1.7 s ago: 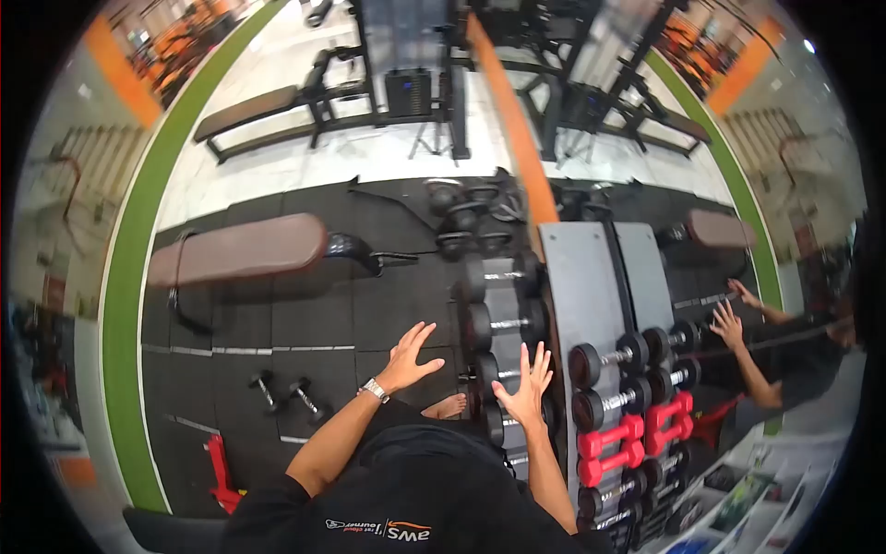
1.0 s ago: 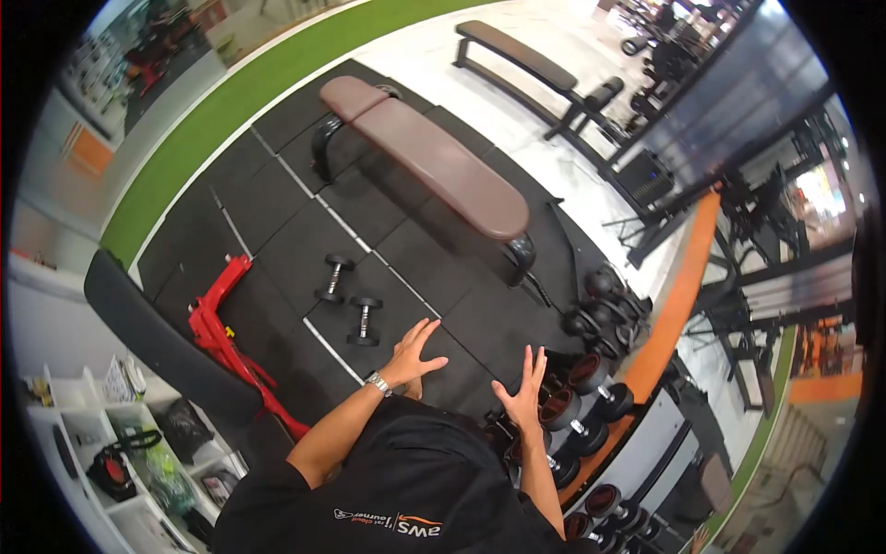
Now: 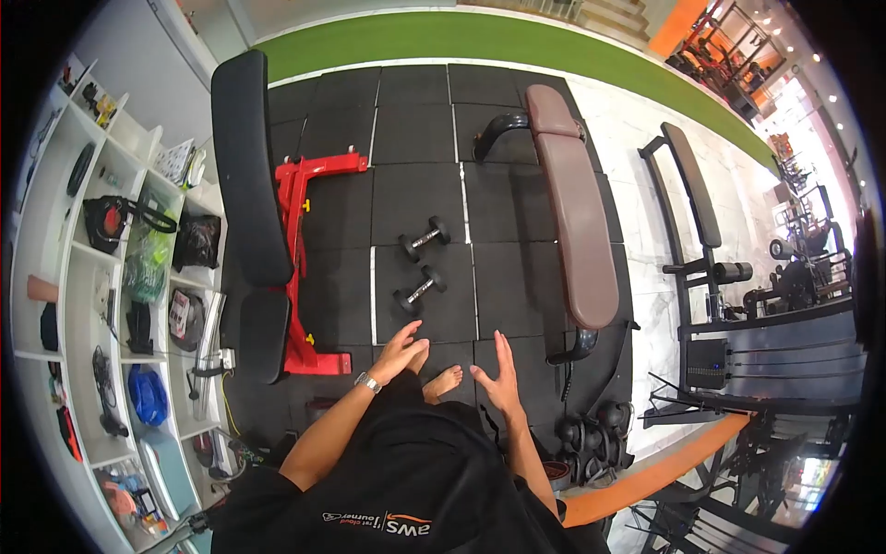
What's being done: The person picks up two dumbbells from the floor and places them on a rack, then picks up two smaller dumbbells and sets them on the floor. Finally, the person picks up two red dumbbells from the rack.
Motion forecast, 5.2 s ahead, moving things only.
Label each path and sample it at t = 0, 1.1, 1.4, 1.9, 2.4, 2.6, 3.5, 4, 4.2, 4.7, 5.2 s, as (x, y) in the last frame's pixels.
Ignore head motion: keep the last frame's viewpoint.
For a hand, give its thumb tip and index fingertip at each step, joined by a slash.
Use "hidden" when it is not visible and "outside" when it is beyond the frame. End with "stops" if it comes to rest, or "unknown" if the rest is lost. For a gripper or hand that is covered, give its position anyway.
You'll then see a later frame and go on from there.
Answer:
left hand: (425, 343)/(419, 323) (365, 300)/(363, 279) (361, 286)/(354, 262) (430, 265)/(408, 246) (470, 252)/(440, 236) (468, 234)/(439, 227) (422, 228)/(398, 247) (464, 218)/(439, 243) (461, 220)/(437, 246) (438, 224)/(418, 253) (429, 216)/(419, 250)
right hand: (473, 370)/(500, 333) (398, 324)/(428, 288) (382, 311)/(410, 270) (462, 279)/(483, 241) (499, 244)/(508, 205) (488, 236)/(494, 197) (463, 200)/(437, 167) (484, 179)/(449, 156) (486, 199)/(444, 179) (466, 216)/(418, 203) (448, 180)/(408, 179)

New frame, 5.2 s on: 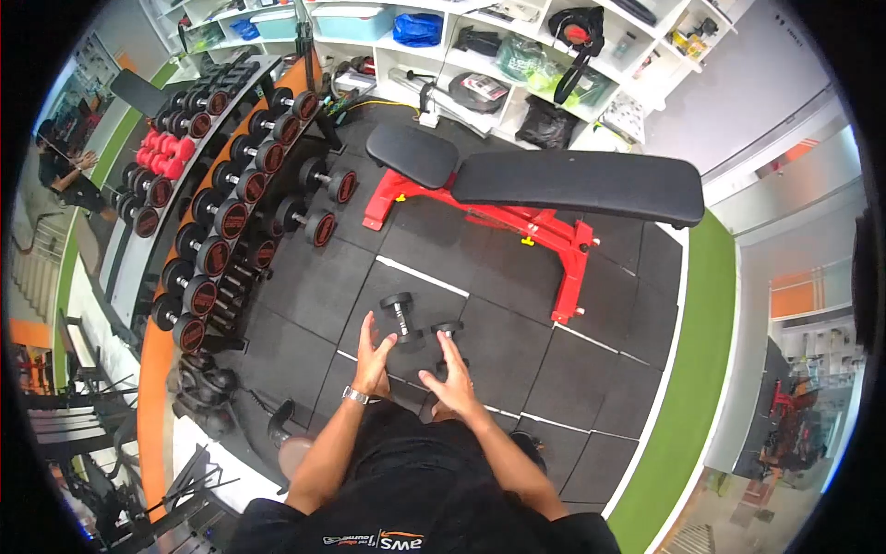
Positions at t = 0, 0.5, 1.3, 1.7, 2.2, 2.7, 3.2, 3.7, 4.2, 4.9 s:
left hand: (393, 337)/(370, 313) (376, 374)/(347, 357) (392, 342)/(369, 334) (410, 330)/(390, 329) (406, 319)/(388, 315) (406, 313)/(402, 311) stops
right hand: (422, 374)/(442, 333) (417, 388)/(424, 349) (436, 368)/(458, 328) (443, 359)/(465, 328) (438, 347)/(462, 335) (441, 342)/(446, 345) (443, 343)/(448, 348) (442, 341)/(447, 346) (438, 338)/(442, 344) (439, 346)/(443, 349)

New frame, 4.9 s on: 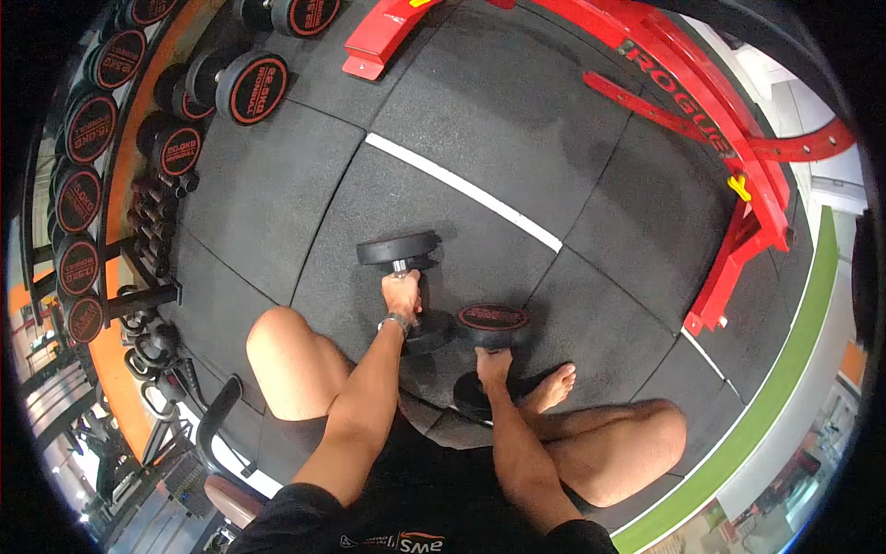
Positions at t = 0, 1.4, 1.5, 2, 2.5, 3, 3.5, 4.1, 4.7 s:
black 7.5 kg dumbbell: (407, 291) (407, 297) (402, 307) (331, 402) hidden hidden hidden hidden hidden
black 7.5 kg dumbbell: (489, 361) (486, 359) (484, 360) (474, 408) outside hidden hidden hidden hidden
left hand: (416, 272)/(413, 284) (421, 281)/(413, 291) (418, 294)/(410, 304) (362, 377)/(342, 396) unknown
right hand: (479, 346)/(485, 351) (479, 346)/(483, 349) (477, 347)/(480, 350) (461, 384)/(464, 397) outside unknown

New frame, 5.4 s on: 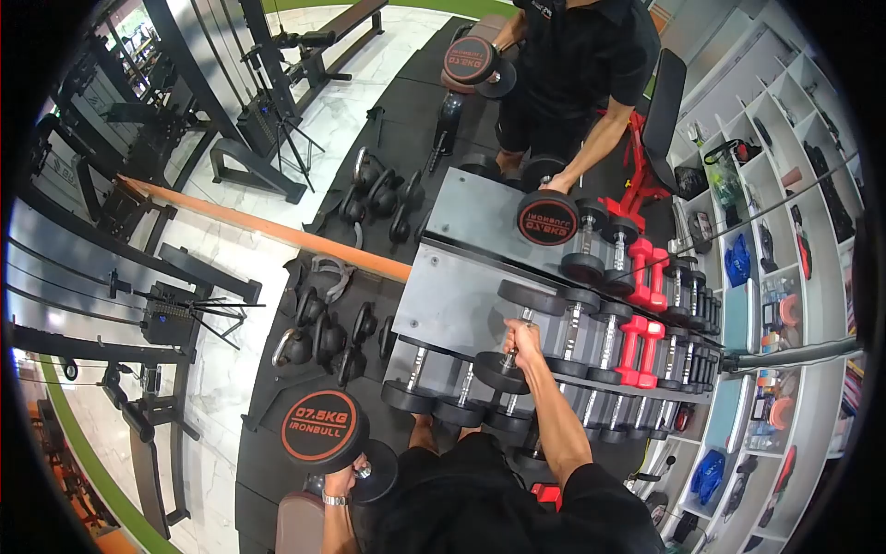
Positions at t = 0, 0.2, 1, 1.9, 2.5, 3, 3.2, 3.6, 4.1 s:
black 7.5 kg dumbbell: (345, 452) (347, 446) (424, 352) (459, 302) stops
black 7.5 kg dumbbell: (516, 337) (520, 326) (522, 320) (521, 321) (518, 321) (521, 319) stops
left hand: (347, 441)/(348, 460) (350, 435)/(349, 452) (442, 341)/(434, 345) (479, 294)/(473, 296) (479, 295)/(468, 297) (471, 354)/(475, 332) (472, 354)/(475, 335) (484, 359)/(483, 340) (487, 363)/(480, 347)
right hand: (506, 320)/(514, 329) (508, 312)/(516, 318) (512, 306)/(519, 311) (516, 305)/(518, 312) (514, 306)/(517, 312) (513, 310)/(519, 321) (512, 364)/(530, 337) (540, 368)/(532, 349) (542, 368)/(528, 349)

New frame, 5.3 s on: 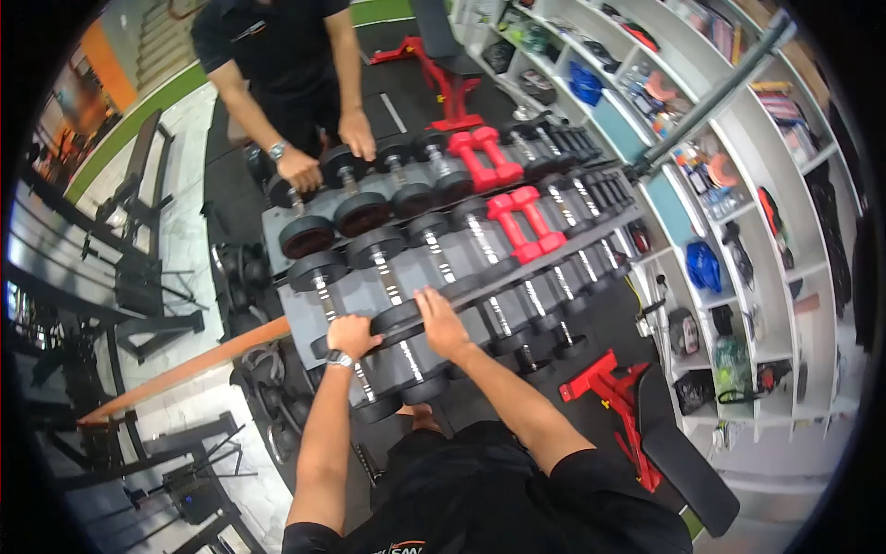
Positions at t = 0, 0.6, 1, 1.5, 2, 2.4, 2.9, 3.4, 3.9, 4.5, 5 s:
left hand: (382, 339)/(364, 330) (428, 377)/(420, 348) (532, 439)/(524, 413) (581, 427)/(569, 404) (603, 412)/(589, 392) (620, 429)/(603, 412) (627, 462)/(608, 449) (615, 507)/(598, 499) (630, 493)/(614, 484) (643, 425)/(626, 417) (625, 380)/(611, 374)
right hand: (433, 323)/(418, 291) (573, 437)/(594, 417) (587, 465)/(608, 446) (604, 451)/(625, 433) (618, 430)/(634, 408) (640, 435)/(650, 406) (630, 466)/(631, 442) (621, 515)/(620, 497) (637, 499)/(640, 477) (650, 436)/(648, 409) (652, 382)/(649, 354)

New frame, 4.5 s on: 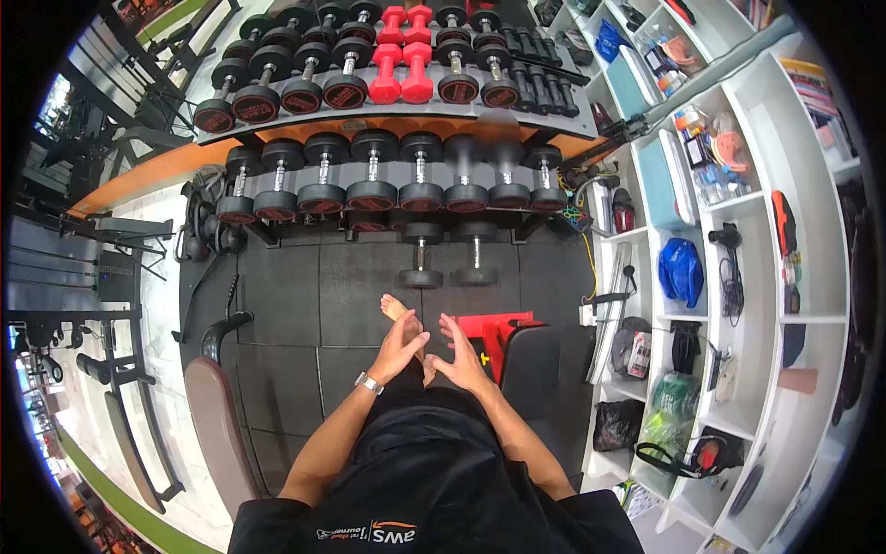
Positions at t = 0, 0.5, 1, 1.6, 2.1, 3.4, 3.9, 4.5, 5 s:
large heavy black dumbbell: (476, 255) (476, 255) (476, 255) (476, 255) (481, 257) (489, 234) (488, 231) (485, 212) (494, 215)
left hand: (426, 334)/(412, 311) (426, 251)/(418, 240) (448, 225)/(443, 222) (482, 246)/(469, 247) (484, 251)/(475, 254) (474, 232)/(471, 236) (396, 279)/(390, 285) (473, 222)/(467, 229) (496, 221)/(480, 227)
right hand: (429, 359)/(446, 316) (453, 265)/(469, 225) (499, 216)/(499, 187) (519, 184)/(514, 178) (517, 185)/(513, 180) (514, 188)/(514, 178) (513, 190)/(513, 178) (525, 177)/(527, 175) (522, 173)/(525, 176)

